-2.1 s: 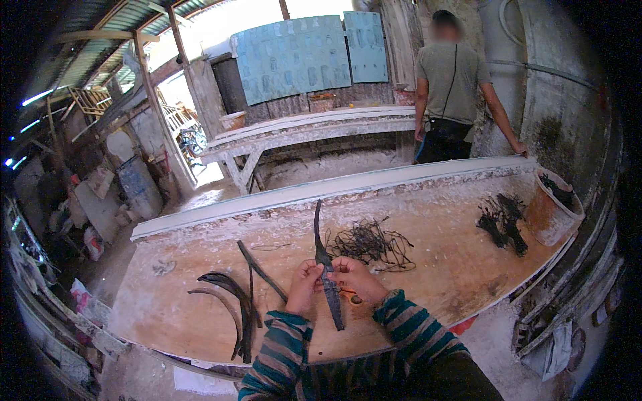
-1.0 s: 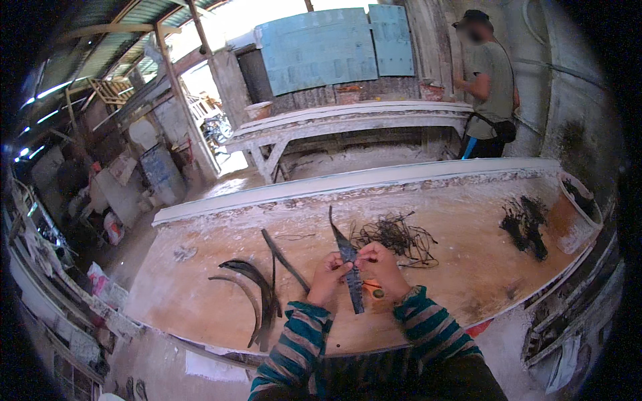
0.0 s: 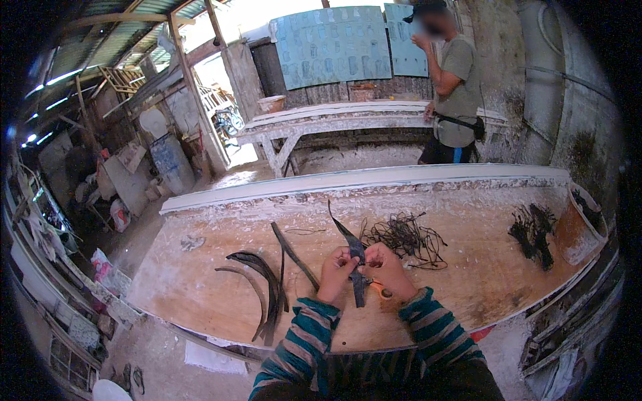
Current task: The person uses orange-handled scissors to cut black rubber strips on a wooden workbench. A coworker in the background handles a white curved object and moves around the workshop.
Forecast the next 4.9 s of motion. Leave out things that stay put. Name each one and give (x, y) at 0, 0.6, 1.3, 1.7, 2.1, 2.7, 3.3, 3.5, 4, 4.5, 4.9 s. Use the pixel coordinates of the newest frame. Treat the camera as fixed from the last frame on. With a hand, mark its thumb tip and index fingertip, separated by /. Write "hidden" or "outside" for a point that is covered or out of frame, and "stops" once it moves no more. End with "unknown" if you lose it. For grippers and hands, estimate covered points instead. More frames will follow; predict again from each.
wide black rubber strip: (357, 256) (354, 263) (354, 254) (349, 265) (361, 270) (360, 271) (371, 271) (370, 272) (369, 271) (368, 272) (362, 273)
left hand: (358, 258)/(355, 255) (354, 259)/(353, 255) (358, 259)/(356, 257) (344, 251)/(346, 252) (357, 260)/(361, 264) (359, 260)/(360, 258) (361, 262)/(363, 266) (362, 262)/(365, 265) (360, 259)/(362, 262) stops
right hand: (363, 267)/(368, 254) (360, 277)/(363, 265) (362, 269)/(364, 264) (362, 281)/(362, 277) (363, 267)/(365, 262) (365, 268)/(367, 267) (366, 260)/(365, 261) (368, 258)/(368, 260) (373, 253)/(374, 254) (371, 255)/(373, 257) (368, 260)/(371, 261)

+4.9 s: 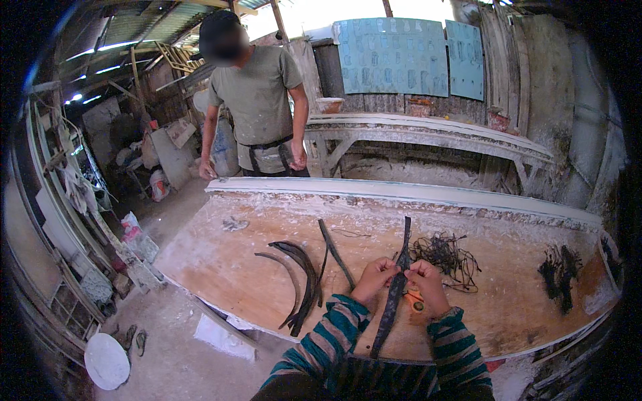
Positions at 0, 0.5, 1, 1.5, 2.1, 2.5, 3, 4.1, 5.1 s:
wide black rubber strip: (398, 283) (395, 282) (402, 282) (398, 286) (393, 284) (395, 279) (399, 276) (401, 265) (400, 266)
left hand: (398, 267)/(396, 271) (393, 264)/(395, 268) (395, 263)/(397, 269) (396, 265)/(395, 271) (387, 256)/(392, 263) (398, 266)/(400, 262) (399, 270)/(400, 267) stops

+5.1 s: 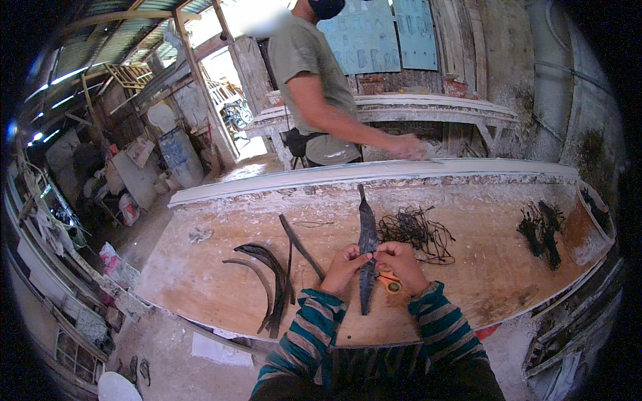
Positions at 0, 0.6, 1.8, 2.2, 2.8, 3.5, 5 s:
wide black rubber strip: (368, 250) (370, 248) (369, 249) (370, 247) (367, 244) (279, 242) (366, 246)
thin black rubber strip: hidden hidden hidden hidden hidden (376, 238) (344, 238)
left hand: (370, 254)/(364, 258) (371, 259)/(373, 256) (371, 259)/(375, 253) (372, 257)/(377, 252) (370, 256)/(373, 254) (261, 241)/(267, 241) (368, 260)/(365, 258)
right hand: (376, 253)/(375, 255) (376, 258)/(379, 258) (373, 259)/(380, 260) (378, 257)/(380, 259) (376, 255)/(377, 258) (400, 237)/(403, 241) (376, 256)/(373, 258)

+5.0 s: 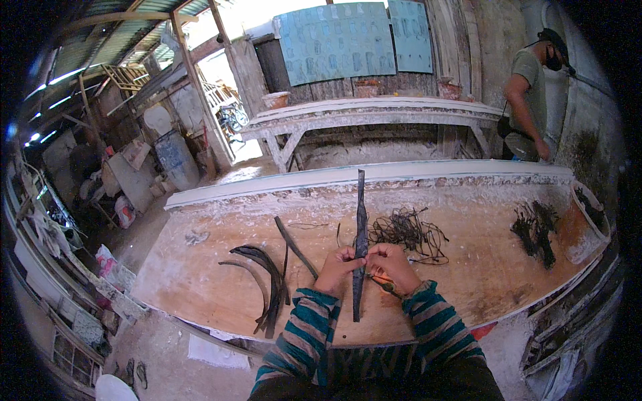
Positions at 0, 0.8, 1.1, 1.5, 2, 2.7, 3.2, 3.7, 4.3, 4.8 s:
wide black rubber strip: (360, 247) (365, 248) (366, 249) (364, 246) (360, 244) (365, 242) (364, 251) (273, 239) (276, 240) (309, 234)
thin black rubber strip: hidden hidden hidden hidden hidden hidden hidden (392, 231) (407, 213) (369, 260)
left hand: (362, 261)/(359, 259) (365, 261)/(368, 259) (365, 259)/(369, 256) (364, 256)/(368, 256) (362, 254)/(364, 256) (365, 256)/(367, 258) (359, 255)/(361, 253) (260, 242)/(264, 238) (270, 238)/(274, 236) (308, 236)/(310, 237)
right hand: (370, 257)/(368, 259) (367, 260)/(373, 263) (368, 258)/(372, 261) (370, 257)/(370, 260) (371, 260)/(369, 262) (371, 256)/(372, 258) (377, 252)/(380, 253) (409, 231)/(410, 237) (407, 229)/(407, 233) (372, 260)/(377, 261)

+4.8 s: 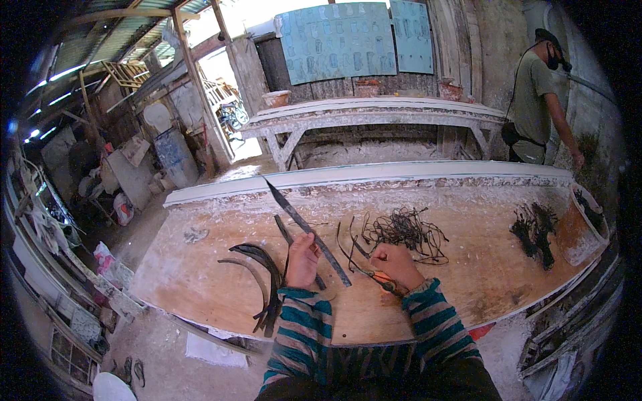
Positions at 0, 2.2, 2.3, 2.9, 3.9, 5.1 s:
wide black rubber strip: (310, 233) (349, 258) (343, 250) (281, 218) (366, 282) (366, 282)
thin black rubber strip: hidden (383, 245) (386, 241) (434, 217) (363, 254) (357, 248)
left hand: (309, 234)/(311, 235) (340, 248)/(346, 246) (330, 244)/(337, 243) (296, 223)/(300, 223) (351, 248)/(355, 235) (316, 233)/(317, 229)
right hand: (372, 260)/(378, 260) (388, 246)/(390, 248) (391, 243)/(393, 245) (435, 220)/(433, 223) (372, 252)/(365, 253) (381, 247)/(378, 247)

